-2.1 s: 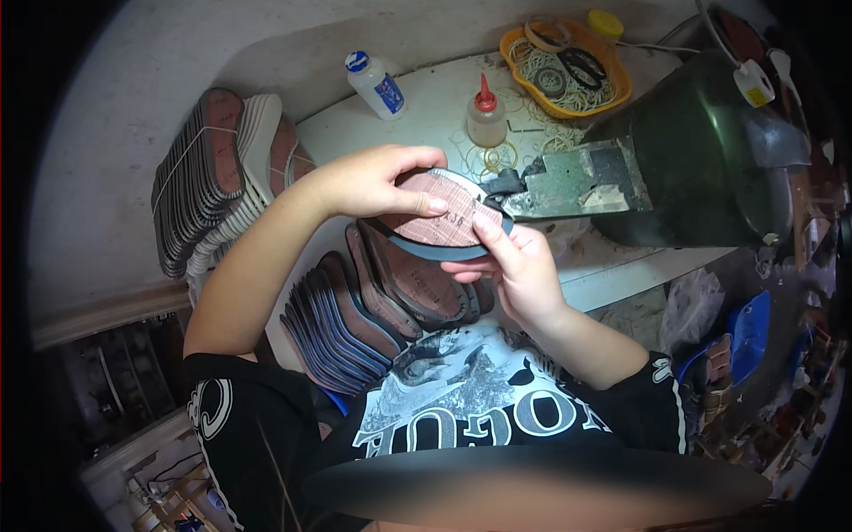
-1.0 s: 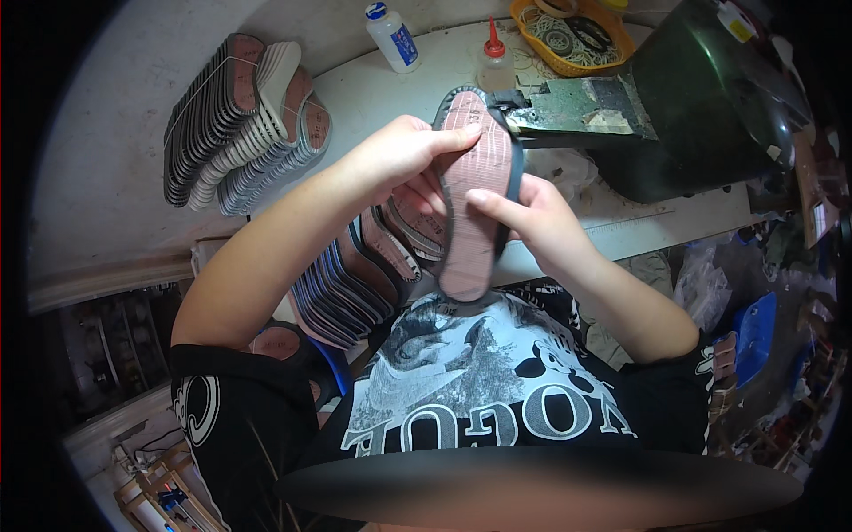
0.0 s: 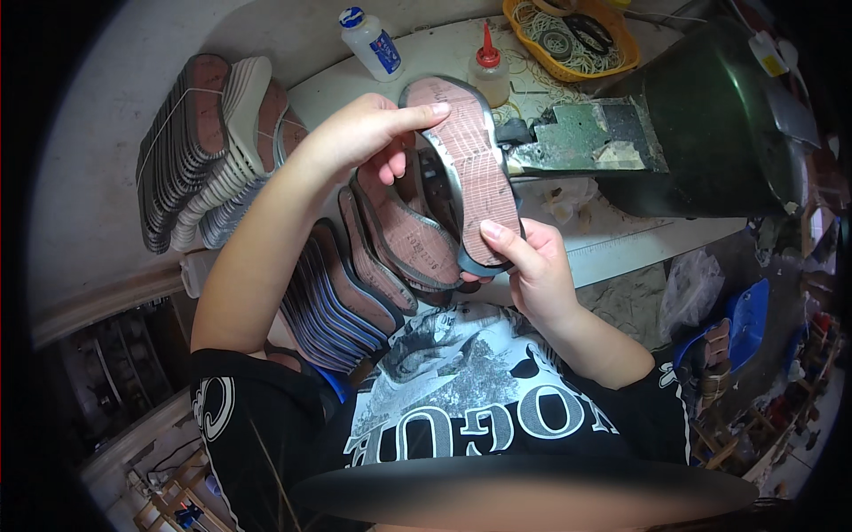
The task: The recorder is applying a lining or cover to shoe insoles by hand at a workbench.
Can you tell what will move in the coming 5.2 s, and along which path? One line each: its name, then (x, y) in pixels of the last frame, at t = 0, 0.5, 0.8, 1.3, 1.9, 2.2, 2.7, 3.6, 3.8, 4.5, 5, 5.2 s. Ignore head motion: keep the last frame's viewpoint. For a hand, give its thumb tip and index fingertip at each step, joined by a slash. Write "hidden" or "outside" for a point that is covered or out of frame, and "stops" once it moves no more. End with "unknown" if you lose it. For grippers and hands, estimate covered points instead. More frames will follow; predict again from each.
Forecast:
pink insole with dark gray edging: (471, 170) (472, 151) (458, 131) (403, 189) (482, 235) (496, 192) (390, 214) (402, 233) (402, 233) hidden hidden hidden
pink insole with dark gray edging: hidden hidden hidden hidden hidden hidden hidden (260, 296) (341, 274) (427, 210) (444, 193) (456, 194)
left hand: (445, 110)/(410, 145) (459, 165)/(466, 123) (456, 160)/(446, 124) (453, 187)/(414, 176) (478, 179)/(442, 221) (476, 157)/(432, 209) (284, 200)/(298, 238) (274, 279)/(237, 280) (352, 276)/(296, 223) (458, 201)/(415, 156) (445, 122)/(423, 114) (457, 124)/(432, 117)
right hand: (490, 227)/(475, 245) (489, 192)/(461, 206) (483, 204)/(452, 208) (502, 179)/(470, 198) (509, 206)/(495, 225) (551, 255)/(535, 263) (435, 255)/(432, 232) (402, 355)/(384, 312) (389, 315)/(385, 290) (453, 269)/(461, 276) (487, 264)/(479, 248) (491, 269)/(474, 256)

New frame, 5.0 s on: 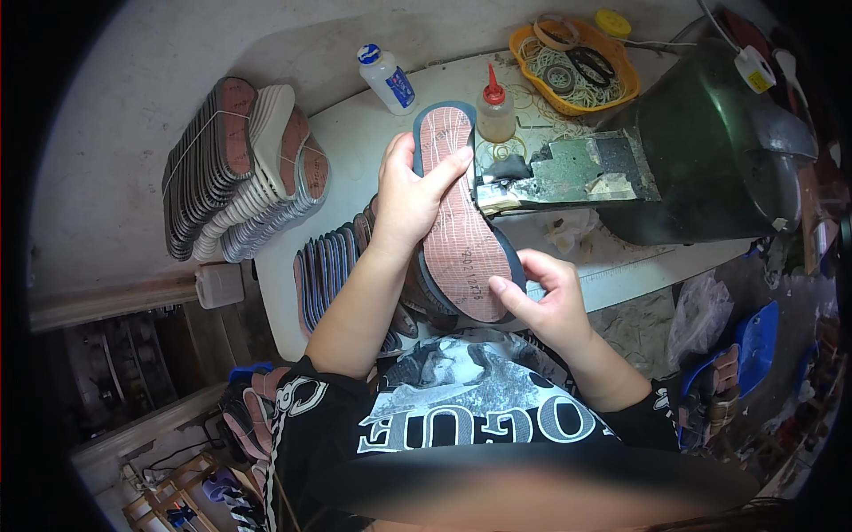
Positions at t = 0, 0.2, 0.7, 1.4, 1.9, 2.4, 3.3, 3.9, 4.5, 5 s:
pink insole with dark gray edging: (459, 219) (470, 220) (481, 218) (461, 200) (470, 217) (472, 191) (424, 247) (441, 253) (461, 208) (466, 201)
left hand: (463, 156)/(443, 147) (473, 158)/(451, 149) (472, 150)/(450, 151) (448, 138)/(436, 147) (468, 184)/(450, 160) (472, 153)/(464, 145) (454, 269)/(435, 222) (465, 272)/(450, 221) (458, 184)/(453, 160) (351, 211)/(367, 193)
right hand: (495, 284)/(489, 269) (499, 288)/(484, 277) (516, 294)/(499, 284) (486, 263)/(466, 273) (489, 308)/(472, 311) (494, 267)/(475, 280) (513, 247)/(513, 256) (508, 261)/(509, 260) (486, 302)/(466, 301) (503, 284)/(479, 286)

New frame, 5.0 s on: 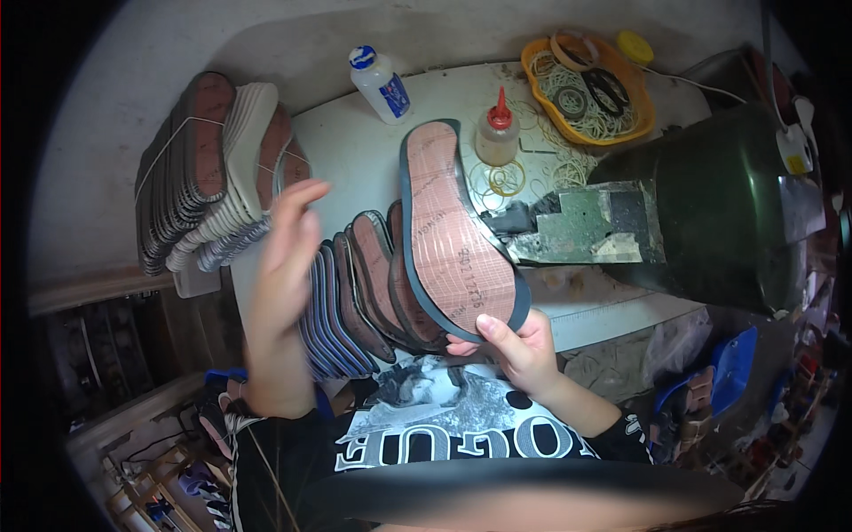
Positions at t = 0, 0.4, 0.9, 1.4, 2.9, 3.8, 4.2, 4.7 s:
pink insole with dark gray edging: (450, 229) (440, 240) (459, 244) (446, 240) (393, 256) (464, 277) (462, 258) (456, 222)
left hand: (322, 245)/(340, 223) (371, 251)/(344, 178) (453, 189)/(461, 183) (465, 189)/(452, 143) (438, 217)/(422, 220) (450, 248)/(435, 277) (432, 201)/(410, 240) (440, 189)/(445, 119)
right hand: (486, 324)/(460, 322) (475, 334)/(452, 333) (473, 339)/(450, 335) (476, 302)/(450, 302) (484, 231)/(454, 247) (484, 257)/(468, 251) (475, 333)/(465, 342) (470, 274)/(456, 288)

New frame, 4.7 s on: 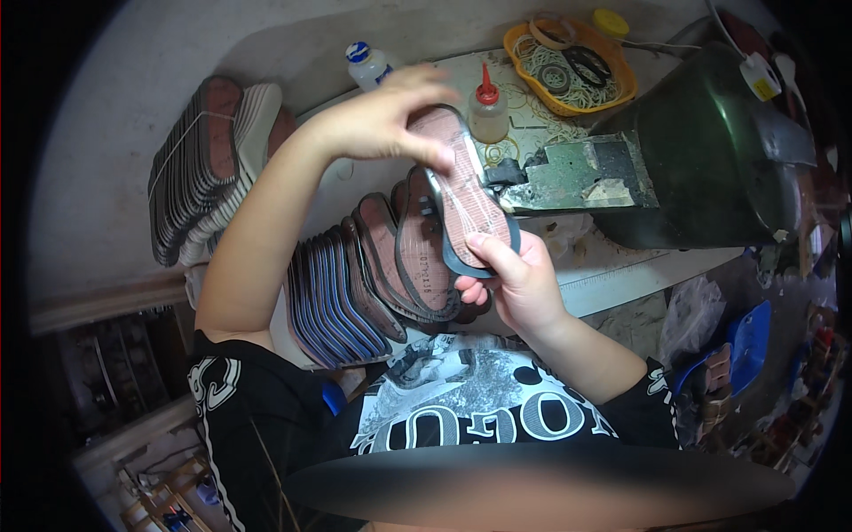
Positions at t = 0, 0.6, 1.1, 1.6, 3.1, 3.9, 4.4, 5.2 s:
pink insole with dark gray edging: (461, 190) (448, 189) (416, 190) (394, 231) (424, 248) (458, 273) (467, 263) (469, 233)
left hand: (445, 162)/(447, 103) (463, 203)/(445, 167) (458, 203)/(441, 184) (461, 196)/(428, 207) (400, 208)/(427, 192) (442, 240)/(458, 227) (459, 230)/(472, 221) (449, 208)/(456, 201)
right hand: (476, 235)/(464, 252) (487, 228)/(457, 228) (490, 211)/(456, 225) (487, 194)/(459, 210) (476, 268)/(473, 235) (485, 262)/(498, 268) (498, 250)/(509, 247) (470, 314)/(488, 308)

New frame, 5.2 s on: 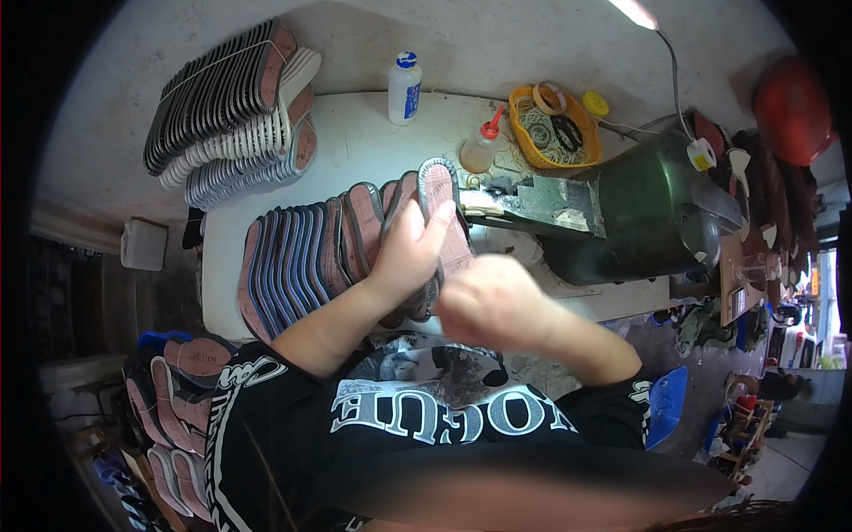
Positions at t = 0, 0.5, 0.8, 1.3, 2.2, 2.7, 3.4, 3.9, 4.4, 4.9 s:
pink insole with dark gray edging: (449, 239) (458, 246) (474, 233) (390, 240) (402, 195) stops
pink insole with dark gray edging: (249, 279) (249, 279) (249, 279) (259, 282) (278, 287) (431, 261) (458, 268) (433, 229) (463, 209) (464, 247)
left hand: (444, 210)/(447, 208) (450, 165)/(437, 180) (470, 159)/(450, 169) (275, 197)/(284, 201) (273, 248)/(259, 267) (416, 268)/(419, 265) (469, 265)/(473, 254) (456, 213)/(446, 197) (462, 167)/(441, 164) (465, 223)/(475, 216)
right hand: (451, 300)/(469, 296) (477, 298)/(454, 299) (495, 273)/(476, 283) (412, 278)/(417, 299) (424, 334)/(424, 337) (419, 325)/(413, 298) (454, 320)/(432, 274) (444, 304)/(430, 293) (474, 270)/(451, 266) (485, 267)/(440, 263)

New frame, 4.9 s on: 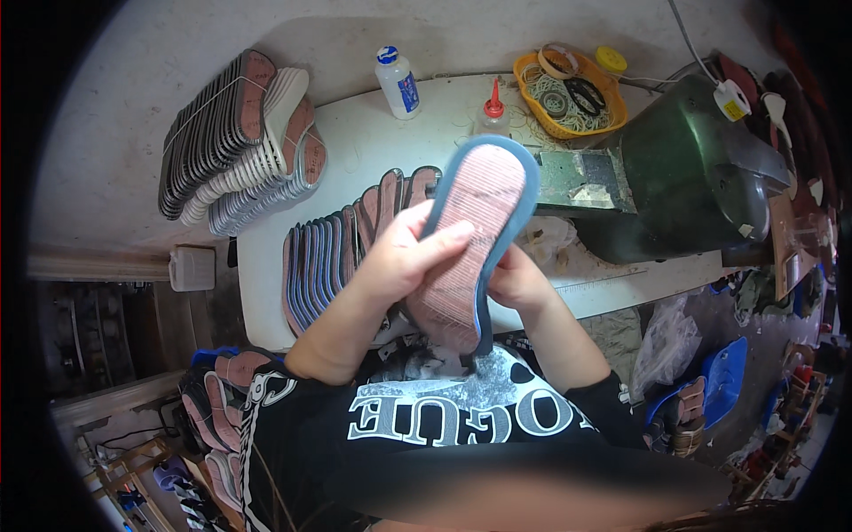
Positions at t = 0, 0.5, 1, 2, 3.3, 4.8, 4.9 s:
pink insole with dark gray edging: (466, 243) (440, 228) (456, 213) (449, 229) (441, 240) (469, 203) (469, 203)
left hand: (456, 221)/(473, 209) (454, 218)/(448, 193) (464, 179)/(453, 162) (460, 227)/(463, 202) (456, 231)/(451, 180) (462, 152)/(446, 153) (463, 152)/(444, 155)
right hand: (492, 262)/(449, 260) (451, 254)/(462, 269) (468, 280)/(454, 270) (464, 269)/(459, 281) (464, 275)/(465, 290) (499, 252)/(486, 253) (488, 276)/(476, 277)

